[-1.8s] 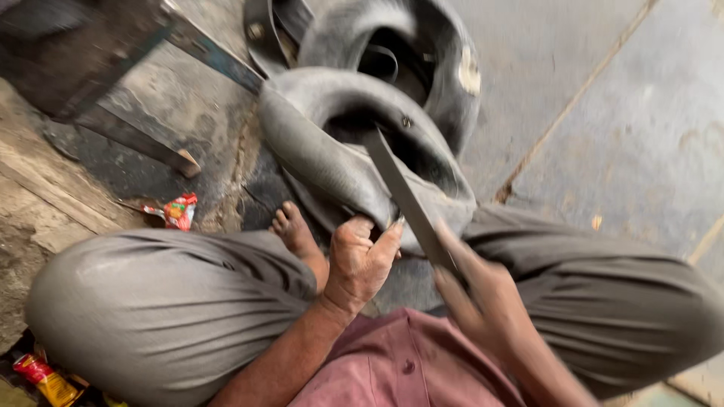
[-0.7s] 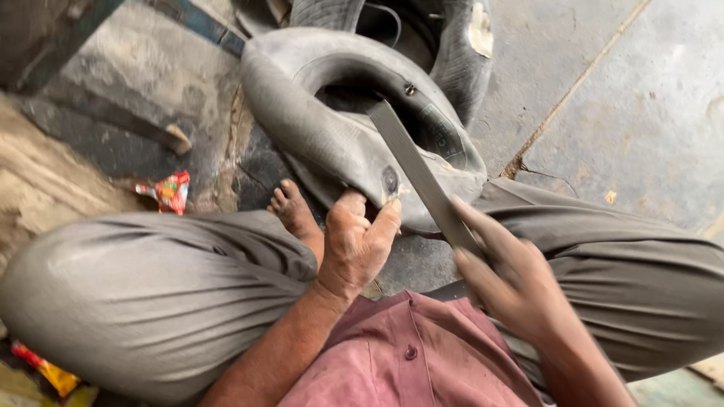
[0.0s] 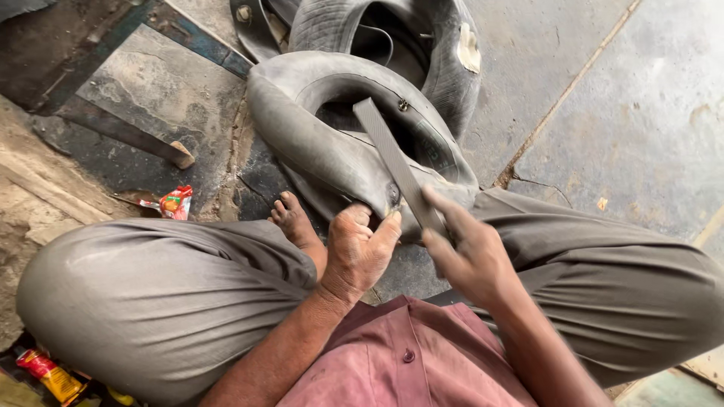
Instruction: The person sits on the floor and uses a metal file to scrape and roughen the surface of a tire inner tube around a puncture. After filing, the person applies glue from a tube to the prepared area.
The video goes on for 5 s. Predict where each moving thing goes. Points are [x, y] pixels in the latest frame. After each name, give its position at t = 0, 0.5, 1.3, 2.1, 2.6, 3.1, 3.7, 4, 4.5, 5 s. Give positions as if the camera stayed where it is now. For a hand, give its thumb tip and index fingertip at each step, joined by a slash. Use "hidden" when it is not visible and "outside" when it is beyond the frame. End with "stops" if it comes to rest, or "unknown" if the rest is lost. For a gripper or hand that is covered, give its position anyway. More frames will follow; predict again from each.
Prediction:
flat metal file: [400, 172] [394, 185] [401, 192] [406, 216] [395, 192] [398, 182] [437, 178] [428, 197] [423, 211] [418, 212]
left hand: [397, 215]/[384, 230] [384, 203]/[389, 212] [385, 206]/[391, 217] [385, 208]/[379, 219] [388, 213]/[377, 224] [384, 214]/[382, 228] [379, 209]/[386, 211] [380, 216]/[383, 214] [382, 216]/[386, 215] [382, 211]/[380, 218]
right hand: [432, 242]/[434, 194] [435, 261]/[432, 216] [438, 266]/[437, 222] [437, 275]/[432, 227] [435, 260]/[428, 211] [433, 246]/[428, 201] [447, 225]/[448, 193] [455, 271]/[463, 219] [452, 271]/[454, 217] [451, 269]/[443, 222]

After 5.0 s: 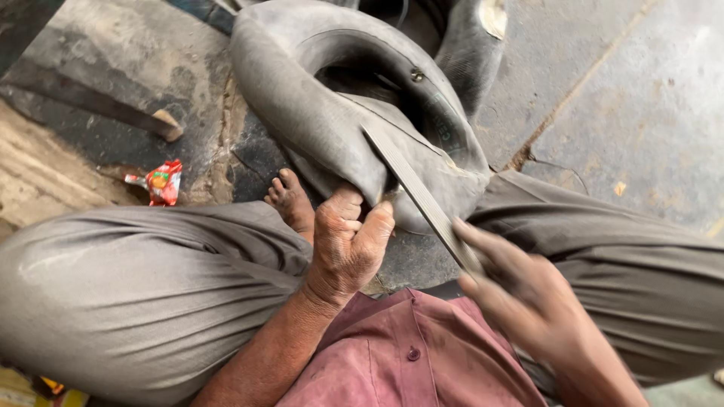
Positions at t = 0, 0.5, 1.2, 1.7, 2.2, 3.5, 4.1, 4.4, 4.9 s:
flat metal file: [428, 207] [420, 185] [442, 196] [450, 215] [444, 219] [421, 215] [419, 209] [437, 169] [456, 154]
grey rubber inner tube with puncture: [358, 120] [355, 114] [359, 116] [365, 117] [358, 118] [353, 115] [352, 120] [352, 132] [350, 135]
left hand: [386, 206]/[383, 213] [391, 202]/[389, 207] [391, 204]/[392, 191] [391, 202]/[390, 188] [391, 200]/[393, 196] [376, 194]/[378, 211] [389, 214]/[386, 226] [370, 218]/[380, 219] [371, 226]/[381, 219]
right hand: [464, 277]/[456, 219] [462, 264]/[459, 211] [478, 268]/[473, 217] [485, 281]/[477, 226] [482, 280]/[470, 226] [457, 292]/[453, 230] [454, 279]/[452, 222] [458, 226]/[450, 182] [469, 201]/[462, 164]

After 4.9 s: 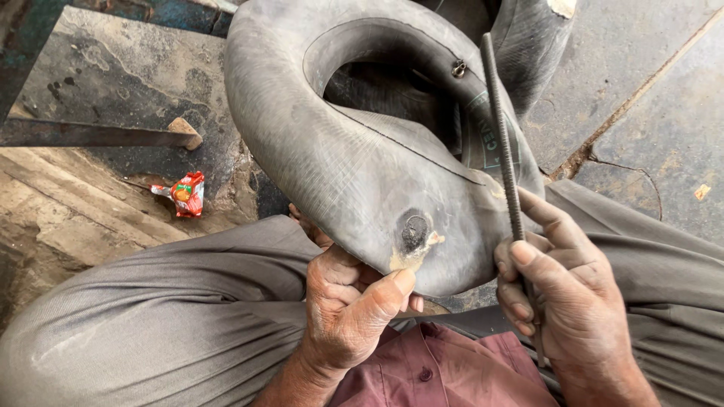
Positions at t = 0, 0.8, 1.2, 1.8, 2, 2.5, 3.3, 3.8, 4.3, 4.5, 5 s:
flat metal file: [510, 190] hidden hidden [263, 230] [268, 234] [279, 244] [294, 258] [311, 263] stops
grey rubber inner tube with puncture: [379, 141] outside [441, 2] stops
red and yellow glue tube: outside outside outside [91, 362] [101, 350] [120, 326] [139, 308] [144, 294] [149, 320] [147, 309] outside
left hand: [401, 278]/[413, 267] outside/[613, 40] [398, 235]/[388, 213] outside outside [139, 331]/[123, 331] [154, 306]/[147, 312] [156, 294]/[148, 302] [132, 328]/[130, 333] [159, 313]/[153, 324] outside
right hand: [524, 249]/[515, 193] [722, 312]/outside [523, 287]/[537, 213] [363, 176]/[366, 144] [398, 161]/[392, 127] [350, 194]/[344, 175] [397, 202]/[395, 178] [396, 204]/[393, 181] [378, 200]/[376, 170] [366, 207]/[364, 178] [221, 362]/[142, 305]

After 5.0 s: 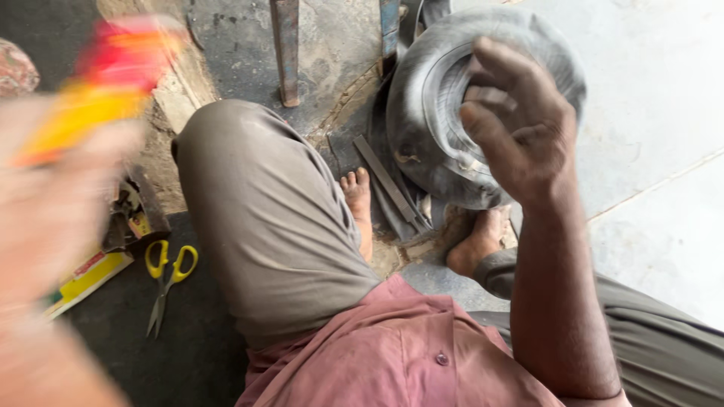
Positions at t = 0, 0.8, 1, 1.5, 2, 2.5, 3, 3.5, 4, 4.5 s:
grey rubber inner tube with puncture: [484, 107] [477, 103] [475, 105] [488, 122] [479, 140] stops
red and yellow glue tube: [96, 90] [447, 112] [450, 120] [548, 142] [537, 165] [541, 162] [559, 160] [525, 163] [512, 163] [511, 165]
small black glue cap: hidden hidden hidden hidden hidden [518, 196] [523, 182] [481, 171] [475, 164] [473, 164]
left hand: [167, 149]/[174, 122] [451, 83]/[429, 91] [456, 84]/[437, 92] [471, 129]/[438, 84] [473, 149]/[477, 107] [467, 156]/[476, 140] [467, 165]/[479, 149] [489, 174]/[481, 157] [485, 169]/[476, 162] [474, 157]/[467, 163]
right hand: [459, 117]/[475, 63] [423, 129]/[428, 135] [425, 132]/[428, 139] [534, 140]/[527, 136] [528, 162]/[519, 156] [560, 157]/[544, 148] [586, 152]/[575, 144] [570, 157]/[558, 153] [555, 161]/[546, 155] [552, 164]/[544, 158]

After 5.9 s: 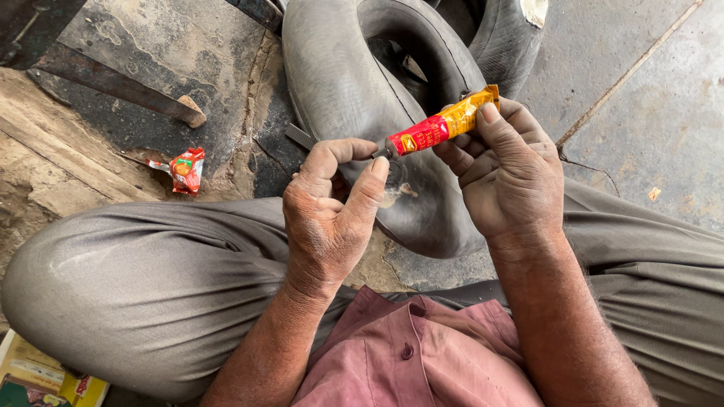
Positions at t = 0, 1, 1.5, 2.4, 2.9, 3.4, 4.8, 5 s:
red and yellow glue tube: [441, 125] [444, 126] [481, 128] [457, 140] [459, 137] [446, 144] [456, 142] [466, 129]
left hand: [383, 163]/[373, 154] [373, 153]/[374, 164] stops
right hand: [497, 108]/[484, 100] [494, 106]/[479, 103] [537, 107]/[526, 103] [502, 133]/[510, 105] [503, 129]/[511, 108] [498, 131]/[508, 109] [499, 129]/[503, 110] [520, 111]/[514, 100]

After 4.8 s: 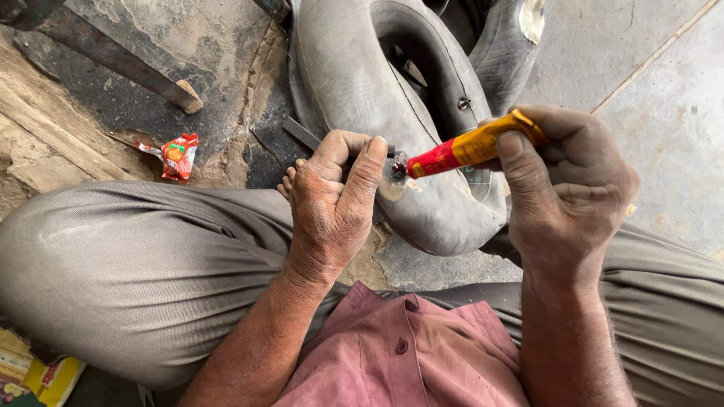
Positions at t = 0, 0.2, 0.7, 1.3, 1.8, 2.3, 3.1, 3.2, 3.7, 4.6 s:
red and yellow glue tube: [473, 146] [479, 134] [454, 125] [439, 121] [513, 148] [473, 234] [455, 234] [445, 231] [453, 224] [443, 229]
small black glue cap: [390, 150] [395, 153] [391, 146] [380, 138] hidden hidden hidden hidden hidden hidden
left hand: [381, 146]/[376, 162] [385, 145]/[379, 160] [385, 148]/[383, 154] [378, 139]/[372, 155] [364, 147]/[357, 105] [377, 161]/[376, 113] [373, 163]/[375, 118] [372, 164]/[373, 121] [372, 164]/[374, 119] [365, 159]/[367, 117]
right hand: [517, 136]/[521, 119] [534, 121]/[528, 111] [509, 115]/[501, 105] [497, 109]/[488, 100] [555, 111]/[520, 96] [425, 272]/[438, 169] [403, 273]/[408, 173] [401, 271]/[407, 172] [405, 263]/[412, 166] [403, 269]/[403, 171]

